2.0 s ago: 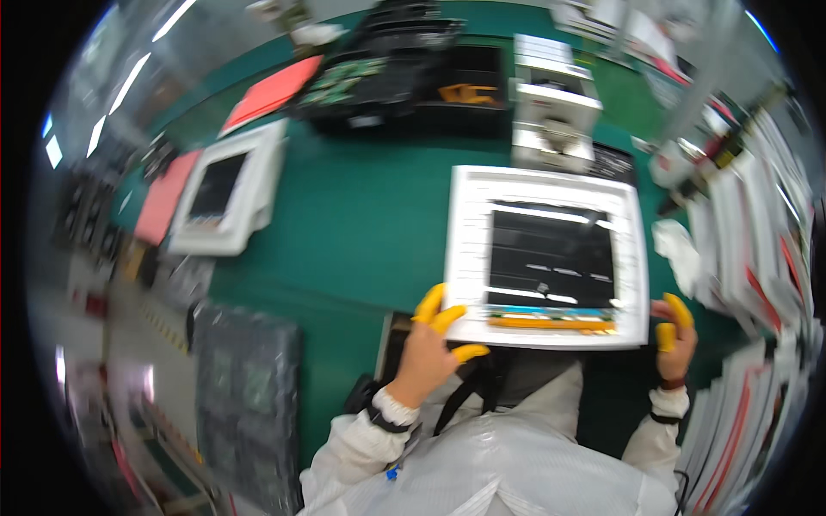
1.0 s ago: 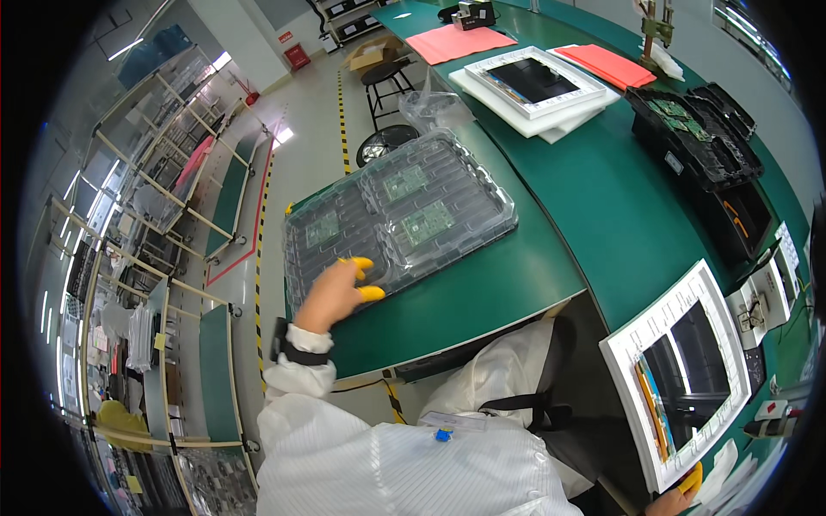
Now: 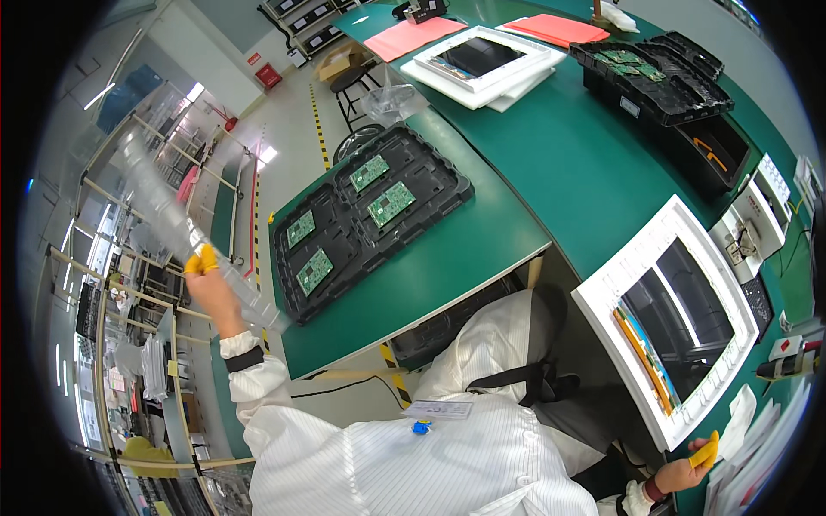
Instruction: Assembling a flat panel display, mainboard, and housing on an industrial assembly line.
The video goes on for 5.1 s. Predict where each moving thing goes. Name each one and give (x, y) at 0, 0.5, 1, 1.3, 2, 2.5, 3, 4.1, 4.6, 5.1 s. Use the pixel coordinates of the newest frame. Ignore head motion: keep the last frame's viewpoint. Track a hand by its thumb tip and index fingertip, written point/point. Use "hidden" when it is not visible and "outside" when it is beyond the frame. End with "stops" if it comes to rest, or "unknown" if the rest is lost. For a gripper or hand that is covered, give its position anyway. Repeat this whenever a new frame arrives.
clear plastic tray lid: (187, 232) (265, 231) (423, 117) (427, 221) (361, 290) (387, 385) (442, 356) (499, 311) (473, 311) (497, 307)
left hand: (213, 246)/(205, 249) (236, 272)/(199, 244) (204, 230)/(201, 192) (257, 212)/(260, 173) (203, 269)/(200, 244) (328, 417)/(336, 415) (391, 407)/(390, 400) (457, 322)/(449, 307) (440, 337)/(435, 327) (453, 336)/(448, 331)
right hand: (699, 450)/(713, 433) (454, 373)/(525, 269) (553, 325)/(564, 281) (502, 332)/(488, 303) (567, 331)/(578, 300) (473, 340)/(473, 313) (496, 317)/(493, 299) (537, 363)/(538, 352) (538, 393)/(536, 380) (570, 406)/(575, 395)

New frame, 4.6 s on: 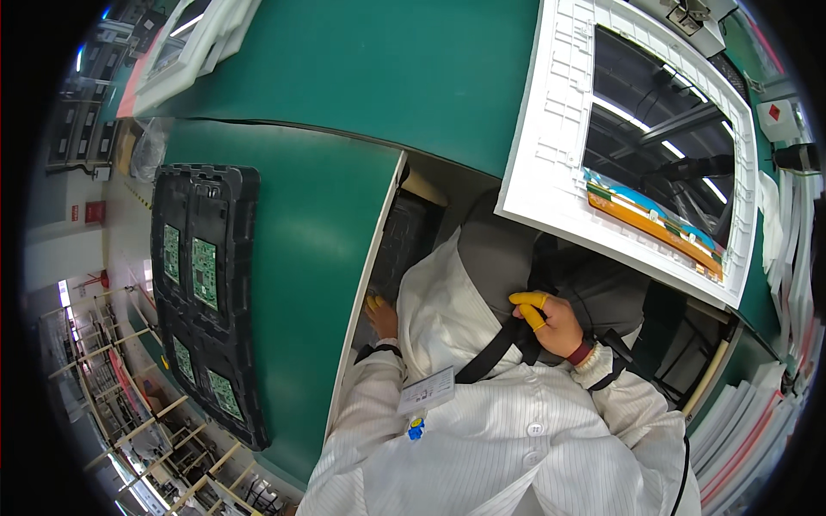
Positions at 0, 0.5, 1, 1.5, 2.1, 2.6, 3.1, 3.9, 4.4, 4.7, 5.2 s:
clear plastic tray lid: (398, 252) (417, 231) (377, 319) (377, 319) (377, 319) (377, 319) hidden hidden hidden hidden hidden
green mainboard on black bracket: (204, 272) (204, 272) (204, 272) (207, 243) (271, 194) hidden (722, 117) (712, 173) stops
left hand: (391, 301)/(379, 295) (400, 293)/(392, 291) (319, 301)/(302, 277) (233, 257)/(182, 233) (160, 263)/(112, 249) unknown
right hand: (530, 309)/(517, 298) (573, 293)/(570, 278) (601, 257)/(598, 248) (596, 268)/(595, 257) (582, 424)/(562, 411) unknown

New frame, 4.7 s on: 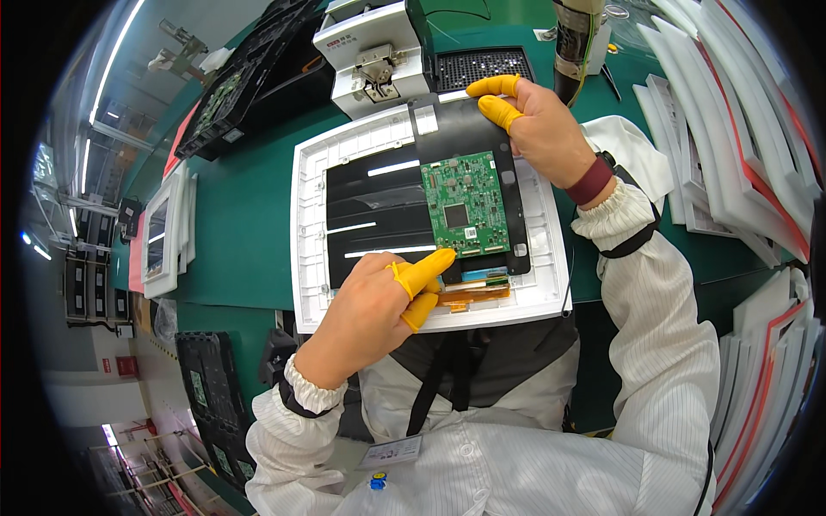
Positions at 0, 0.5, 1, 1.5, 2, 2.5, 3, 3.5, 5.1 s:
green mainboard on black bracket: (465, 204) (466, 205) (464, 210) (465, 218) (467, 217) (472, 218) stops
left hand: (423, 303)/(441, 273) (429, 307)/(451, 272) (419, 303)/(443, 262) (422, 296)/(433, 269) (444, 301)/(454, 259) (452, 296)/(452, 265) (450, 295)/(457, 260) (449, 298)/(454, 265) (313, 323)/(303, 258)
right hand: (484, 103)/(477, 95) (486, 102)/(479, 95) (479, 107)/(469, 96) (477, 115)/(470, 108) (483, 119)/(479, 109) (498, 131)/(489, 121) (498, 137)/(496, 122) (470, 148)/(478, 134) (486, 110)/(494, 91)

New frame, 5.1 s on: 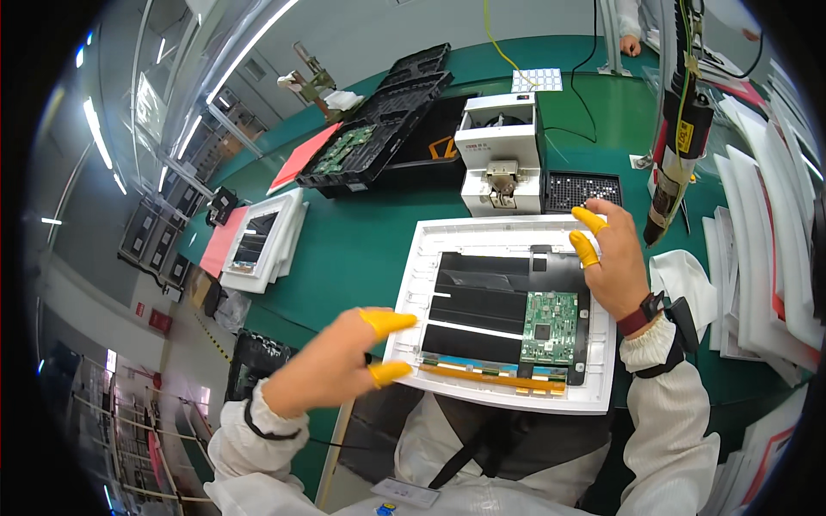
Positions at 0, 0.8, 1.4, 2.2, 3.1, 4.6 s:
small green circuit board: hidden (331, 160) (312, 145) (573, 231) (580, 240) (579, 243)
hanging electric screwdriver: (680, 142) (680, 142) (680, 142) (680, 142) (640, 140) (651, 139)
left hand: (405, 372)/(413, 322) (335, 158)/(328, 149) (327, 152)/(315, 127) (548, 247)/(563, 222) (550, 256)/(552, 246) (556, 267)/(560, 258)
right hand: (579, 237)/(589, 221) (579, 266)/(581, 251) (571, 267)/(572, 248) (644, 237)/(657, 209) (653, 217)/(666, 198) (657, 205)/(685, 167)

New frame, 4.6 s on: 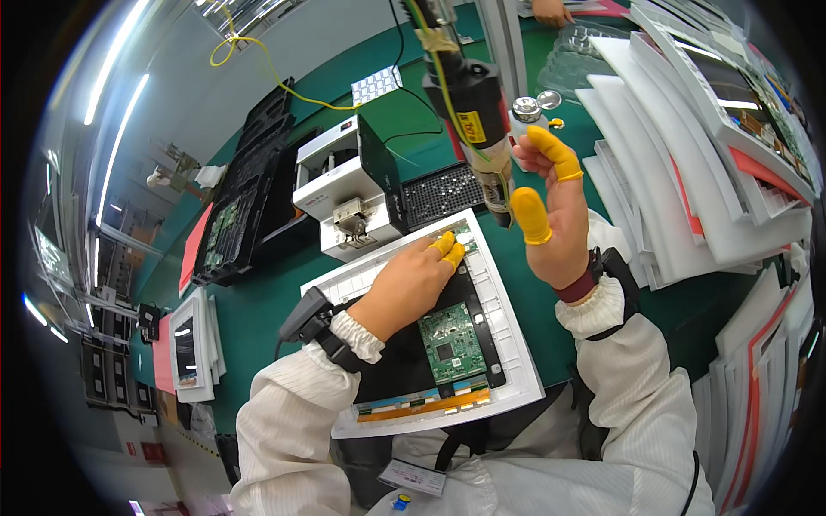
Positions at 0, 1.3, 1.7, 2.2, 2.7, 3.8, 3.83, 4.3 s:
hanging electric screwdriver: (478, 126) (465, 82) (459, 84) (459, 90) (457, 91) (455, 126) (456, 126) (449, 127)
right hand: (506, 197)/(531, 137) (457, 81)/(441, 89) (451, 85)/(438, 94) (446, 92)/(440, 101) (440, 96)/(437, 102) (436, 132)/(426, 138) (434, 133)/(427, 138) (430, 136)/(425, 140)

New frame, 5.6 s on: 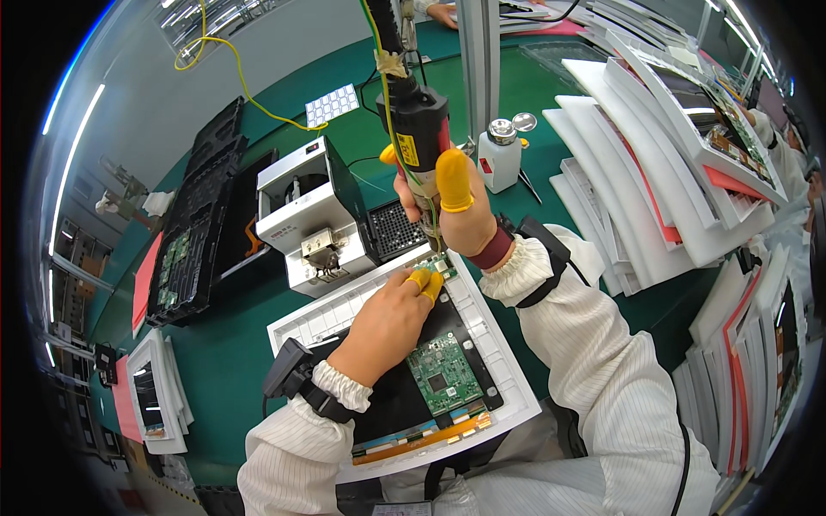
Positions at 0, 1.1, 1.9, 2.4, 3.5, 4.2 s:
hanging electric screwdriver: (418, 144) (414, 144) (445, 103) (441, 106) (453, 165) (441, 167)
right hand: (425, 153)/(403, 163) (409, 159)/(399, 163) (432, 105)/(418, 108) (426, 109)/(418, 119) (442, 181)/(413, 184) (428, 186)/(407, 187)

